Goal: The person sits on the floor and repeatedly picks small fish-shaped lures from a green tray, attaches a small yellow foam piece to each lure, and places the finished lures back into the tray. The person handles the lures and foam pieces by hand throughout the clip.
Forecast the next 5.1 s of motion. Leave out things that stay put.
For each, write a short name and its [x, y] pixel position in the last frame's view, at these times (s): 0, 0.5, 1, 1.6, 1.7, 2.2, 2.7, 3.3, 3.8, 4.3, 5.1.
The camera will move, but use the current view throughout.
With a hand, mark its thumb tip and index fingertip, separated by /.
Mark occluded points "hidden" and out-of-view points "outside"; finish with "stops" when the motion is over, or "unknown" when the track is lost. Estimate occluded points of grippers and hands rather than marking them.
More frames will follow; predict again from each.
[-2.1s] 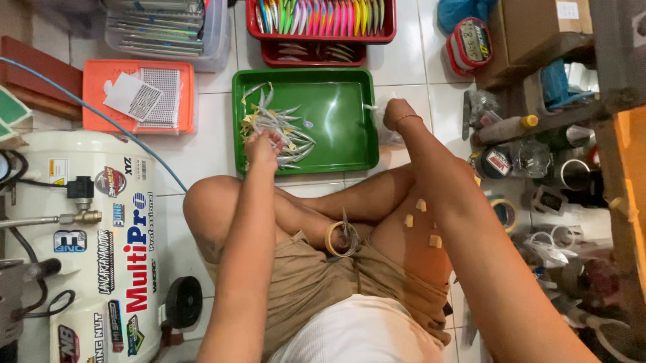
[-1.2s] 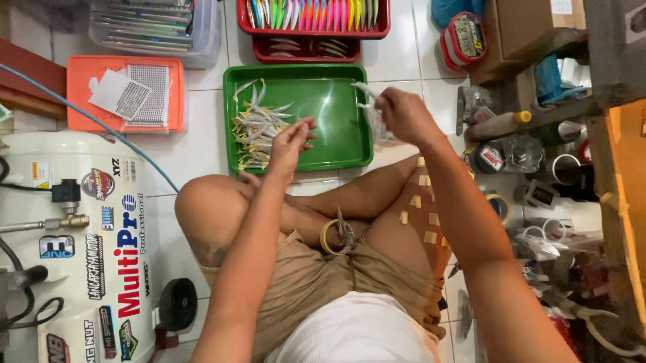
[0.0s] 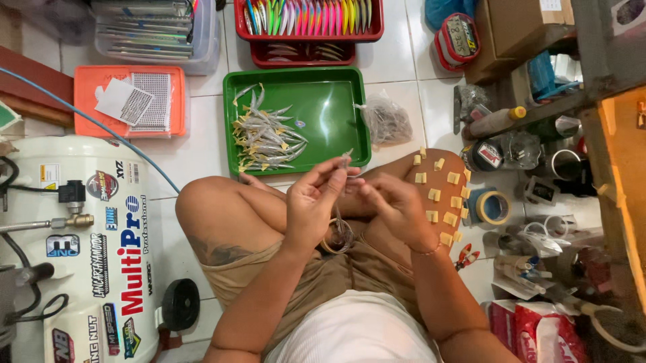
translucent fish-shaped lure: [342, 166] [337, 168] [333, 170] [347, 189] [349, 191] [350, 201] [351, 203] [349, 199] [350, 200] [351, 196] [344, 184]
small yellow tape piece: [453, 177] [453, 177] [453, 177] [397, 190] [387, 183] [353, 175] [351, 174] [355, 172] [352, 172] [353, 171] [354, 166]
left hand: [343, 172]/[349, 158] [334, 171]/[337, 156] [330, 170]/[334, 158] [342, 179]/[352, 180] [344, 181]/[354, 182] [346, 186]/[358, 189] [348, 186]/[359, 192] [345, 183]/[356, 189] [347, 184]/[356, 190] [347, 185]/[349, 181] [353, 187]/[350, 180]
right hand: [361, 189]/[357, 193] [459, 180]/[467, 171] [461, 180]/[463, 170] [396, 194]/[401, 188] [386, 185]/[390, 169] [357, 170]/[362, 159] [354, 171]/[359, 160] [359, 166]/[365, 156] [354, 170]/[361, 160] [369, 166]/[377, 133] [364, 163]/[359, 168]

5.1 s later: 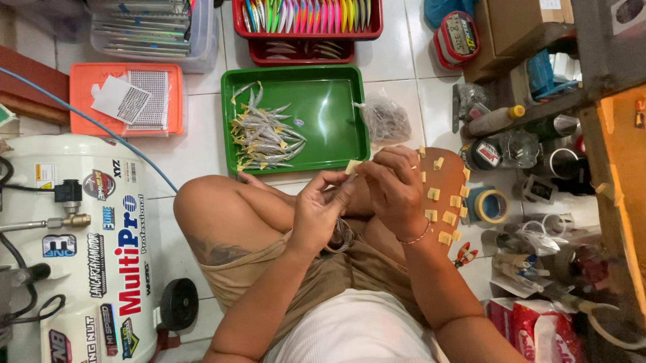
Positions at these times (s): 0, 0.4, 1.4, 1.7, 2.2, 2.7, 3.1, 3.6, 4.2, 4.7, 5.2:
translucent fish-shaped lure: [343, 184] [348, 187] [343, 187] [342, 187] [343, 184] [341, 184] [337, 183] [318, 137] [260, 133] hidden hidden
small yellow tape piece: [353, 166] [357, 171] [356, 169] [358, 169] [341, 167] [333, 177] [331, 179] [298, 134] hidden hidden hidden
left hand: [351, 187]/[349, 179] [356, 189]/[353, 180] [349, 186]/[349, 174] [352, 185]/[350, 174] [345, 177]/[346, 169] [322, 173]/[334, 187] [330, 172]/[324, 191] [301, 126]/[301, 139] [241, 122]/[235, 126] [263, 121]/[262, 118] [340, 168]/[352, 178]
right hand: [363, 162]/[358, 168] [373, 161]/[379, 135] [357, 181]/[373, 146] [359, 176]/[372, 161] [344, 193]/[352, 167] [349, 190]/[344, 183] [347, 189]/[345, 182] [345, 145]/[340, 138] [374, 122]/[379, 123] [386, 100]/[389, 102] [348, 176]/[354, 160]

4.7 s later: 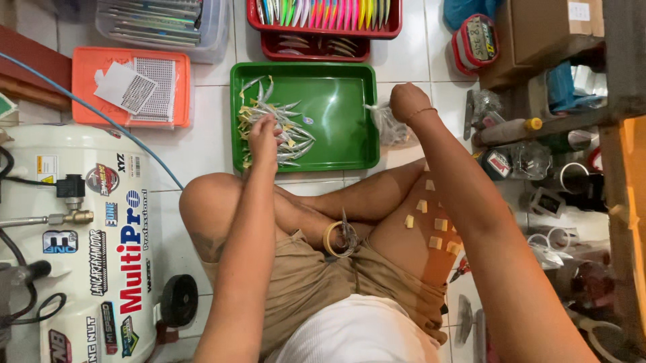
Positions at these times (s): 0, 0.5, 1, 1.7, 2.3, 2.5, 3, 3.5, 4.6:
translucent fish-shaped lure: hidden [367, 187] [379, 217] [372, 214] [338, 189] [339, 186] [341, 195] [357, 205] [360, 223]
small yellow tape piece: [486, 194] [486, 194] [486, 194] [486, 194] [486, 194] [483, 189] [484, 189] [465, 209] [378, 212]
left hand: [272, 119]/[270, 115] [354, 180]/[366, 190] [361, 211]/[366, 222] [350, 200]/[381, 207] [328, 183]/[341, 197] [327, 181]/[343, 192] [337, 186]/[349, 187] [350, 195]/[363, 198] [358, 205]/[370, 213]
right hand: [399, 104]/[402, 106] [364, 192]/[372, 175] [370, 221]/[379, 209] [396, 202]/[397, 198] [487, 175]/[495, 171] [479, 185]/[485, 179] [489, 189]/[486, 180] [451, 200]/[457, 190] [369, 194]/[371, 185]

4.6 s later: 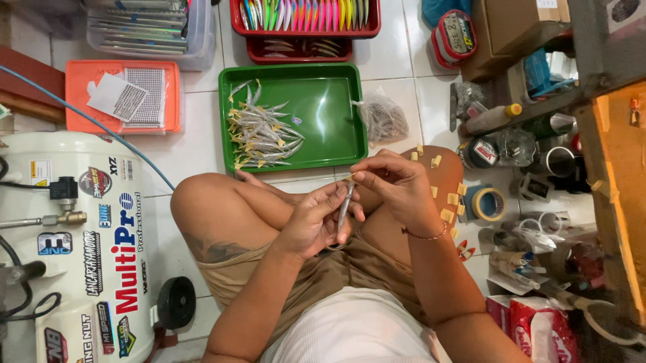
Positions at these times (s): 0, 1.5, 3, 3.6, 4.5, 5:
translucent fish-shaped lure: [345, 205] [336, 185] [335, 185] [336, 185] [335, 178] [333, 172]
small yellow tape piece: [350, 178] [345, 166] [349, 164] [350, 164] [331, 168] [325, 164]
left hand: [343, 189]/[355, 196] [341, 184]/[337, 175] [340, 182]/[340, 174] [347, 184]/[343, 172] [317, 167]/[330, 182] [320, 163]/[318, 188]
right hand: [351, 175]/[352, 167] [359, 171]/[352, 176] [336, 177]/[359, 144] [352, 168]/[361, 165] [344, 182]/[341, 174] [344, 180]/[340, 172]

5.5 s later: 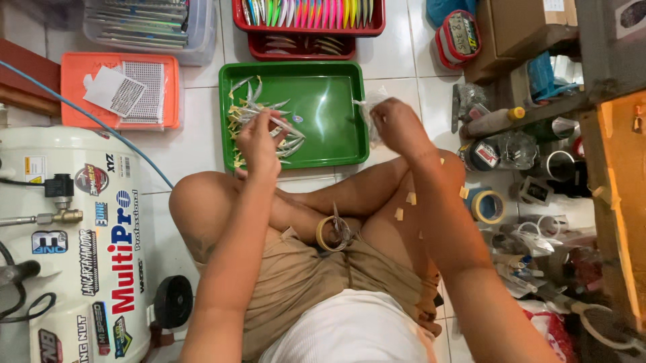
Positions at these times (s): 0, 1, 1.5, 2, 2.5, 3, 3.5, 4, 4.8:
translucent fish-shaped lure: [286, 126] [268, 136] hidden hidden hidden hidden hidden hidden hidden
translucent fish-shaped lure: hidden hidden [362, 133] [356, 198] [351, 198] [346, 178] [351, 174] [351, 177] [317, 162]
small yellow tape piece: [463, 192] [463, 192] [463, 192] [463, 192] [462, 190] [463, 192] [410, 202] [391, 188] [306, 209]
left hand: [268, 112]/[276, 116] [249, 126]/[247, 127] [332, 136]/[341, 126] [352, 183]/[367, 195] [340, 183]/[357, 192] [347, 180]/[352, 170] [349, 182]/[351, 172] [352, 184]/[354, 176] [321, 166]/[321, 158]
right hand: [373, 116]/[373, 116] [382, 115]/[391, 114] [374, 140]/[365, 145] [393, 189]/[393, 188] [461, 192]/[468, 182] [472, 198]/[468, 187] [415, 204]/[411, 199] [389, 185]/[388, 178] [331, 225]/[345, 223]

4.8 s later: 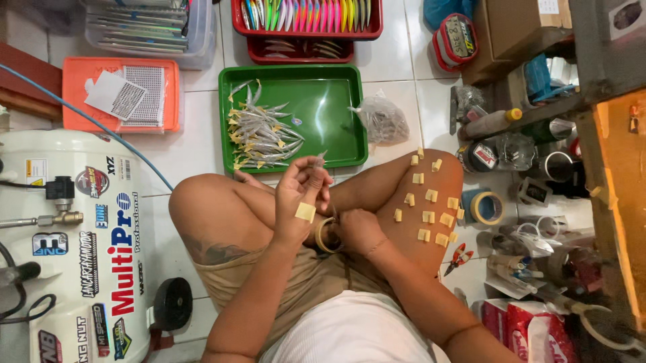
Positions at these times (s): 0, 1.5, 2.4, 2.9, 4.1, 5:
translucent fish-shaped lure: [316, 164] [347, 210] [347, 222] [351, 221] [322, 162] [345, 213]
small yellow tape piece: [305, 212] [320, 260] [324, 266] [325, 264] [341, 231] [358, 181]
small metal scissors: [335, 226] [366, 233] [366, 237] [370, 236] hidden hidden
left hand: [320, 168]/[321, 161] [339, 204]/[361, 209] [338, 221]/[357, 213] [344, 223]/[359, 210] [324, 170]/[324, 160] [345, 191]/[357, 199]
right hand: [331, 228]/[345, 225] [359, 223]/[355, 208] [359, 230]/[353, 221] [362, 231]/[355, 218] [344, 238]/[341, 211] [355, 180]/[354, 172]

